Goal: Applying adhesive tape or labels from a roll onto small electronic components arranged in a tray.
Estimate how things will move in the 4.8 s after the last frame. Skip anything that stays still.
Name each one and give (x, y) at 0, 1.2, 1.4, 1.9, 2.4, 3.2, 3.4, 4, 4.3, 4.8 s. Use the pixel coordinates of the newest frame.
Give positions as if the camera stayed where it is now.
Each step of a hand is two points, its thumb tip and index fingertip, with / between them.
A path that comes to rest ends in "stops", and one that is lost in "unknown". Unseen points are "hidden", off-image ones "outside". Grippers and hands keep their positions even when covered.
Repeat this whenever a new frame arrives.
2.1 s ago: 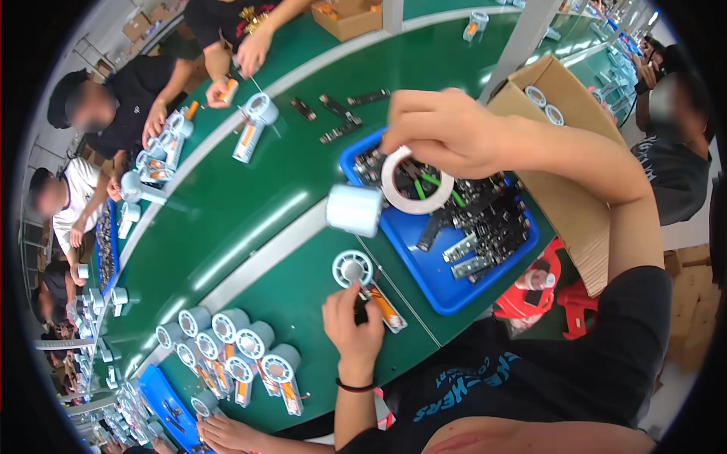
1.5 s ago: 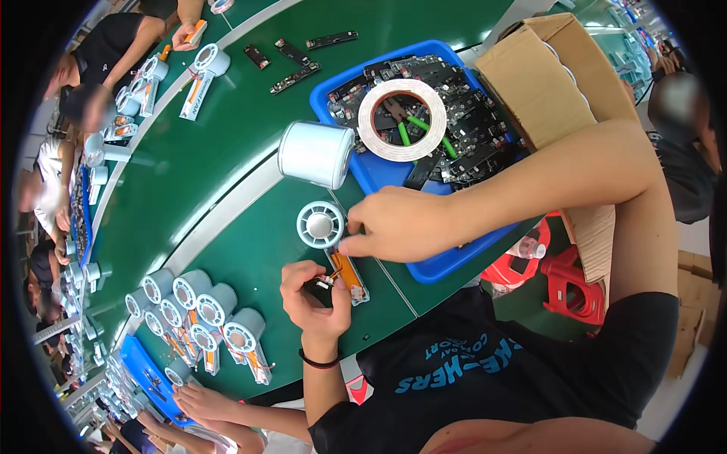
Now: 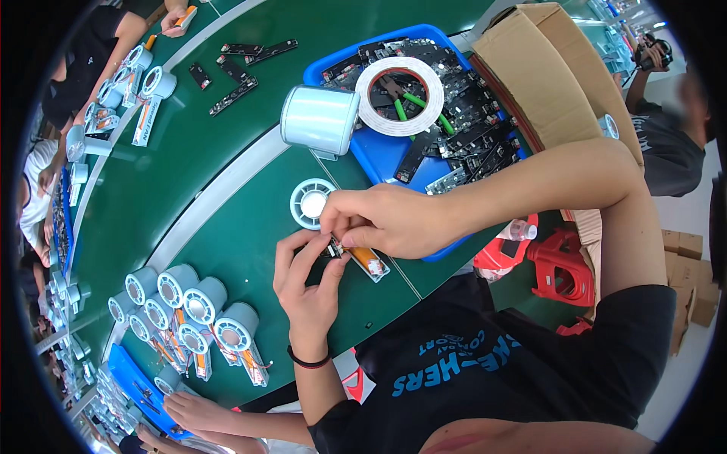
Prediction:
light blue handheld fan housing: (332, 225) (322, 213) (322, 212) (325, 219) (327, 219) (327, 210) (326, 211) (312, 210) stops
black circuit board: (325, 259) (319, 248) (316, 249) (321, 258) (331, 248) (338, 238) (336, 245) (327, 252) (332, 251) (332, 233)
left hand: (347, 255)/(329, 233) (343, 253)/(340, 236) (344, 253)/(339, 235) (349, 253)/(325, 235) (344, 249)/(331, 236) (339, 244)/(332, 232) (336, 245)/(329, 234) (328, 246)/(320, 230) (326, 247)/(322, 232) (328, 237)/(320, 227)
right hand: (349, 242)/(334, 233) (353, 242)/(357, 224) (353, 242)/(356, 225) (374, 254)/(364, 236) (347, 233)/(346, 222) (373, 235)/(352, 221) (374, 240)/(353, 227) (369, 240)/(348, 221) (363, 241)/(343, 220) (361, 234)/(342, 219)

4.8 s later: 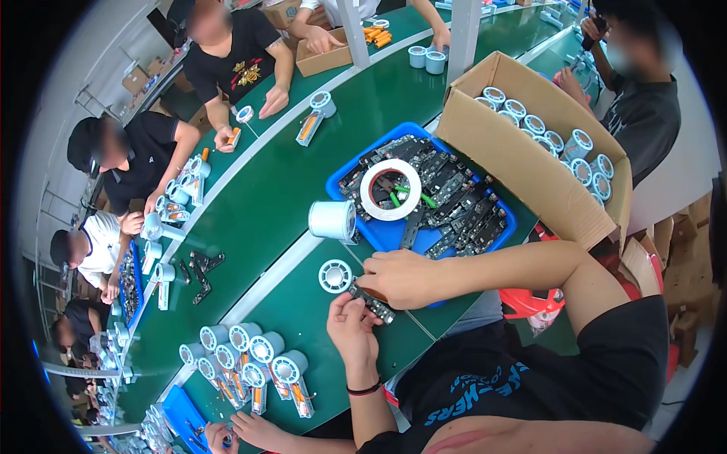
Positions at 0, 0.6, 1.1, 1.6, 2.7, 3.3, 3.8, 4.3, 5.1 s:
white tape roll with red core: (390, 190) (390, 190) (390, 190) (390, 189) (236, 191) (178, 227) (193, 237) (183, 259) (185, 259)
light blue handheld fan housing: (349, 286) (345, 278) (347, 278) (289, 233) (179, 311) stops
black circuit board: (373, 304) (368, 295) (372, 294) hidden (186, 324) stops
left hand: (358, 297)/(353, 292) (360, 291)/(348, 288) (373, 289)/(361, 289) (286, 250)/(281, 245) (222, 210)/(223, 189) (217, 222)/(204, 209) (185, 268)/(226, 243) (211, 288)/(206, 267) (210, 294)/(207, 259)
right hand: (381, 292)/(367, 283) (376, 294)/(364, 282) (385, 254)/(368, 252) (399, 169)/(389, 152) (262, 155)/(248, 133) (208, 225)/(191, 217) (175, 273)/(139, 240) (216, 223)/(218, 209) (213, 225)/(213, 210)

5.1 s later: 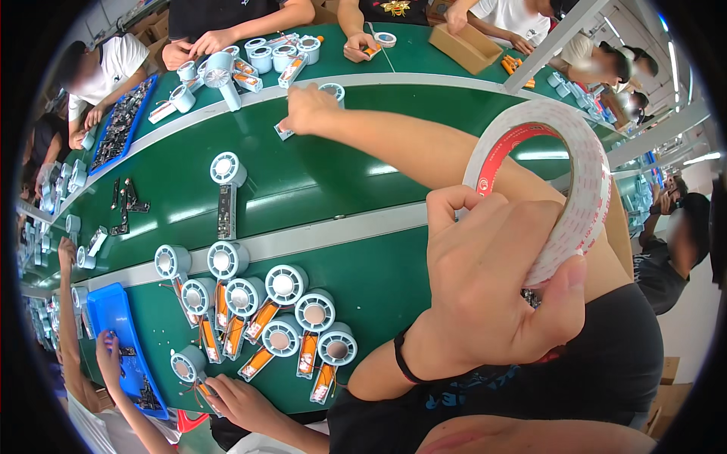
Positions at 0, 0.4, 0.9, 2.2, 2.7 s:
white tape roll with red core: (536, 191) (544, 196) (507, 163) (413, 276) (413, 276)
left hand: (569, 267)/(558, 218) (572, 267)/(561, 214) (531, 179)/(506, 173) (323, 365)/(302, 345) (333, 360)/(315, 346)
right hand: (289, 118)/(300, 102) (288, 121)/(291, 116) (543, 156)/(542, 150) (520, 251)/(512, 240) (526, 260)/(523, 251)

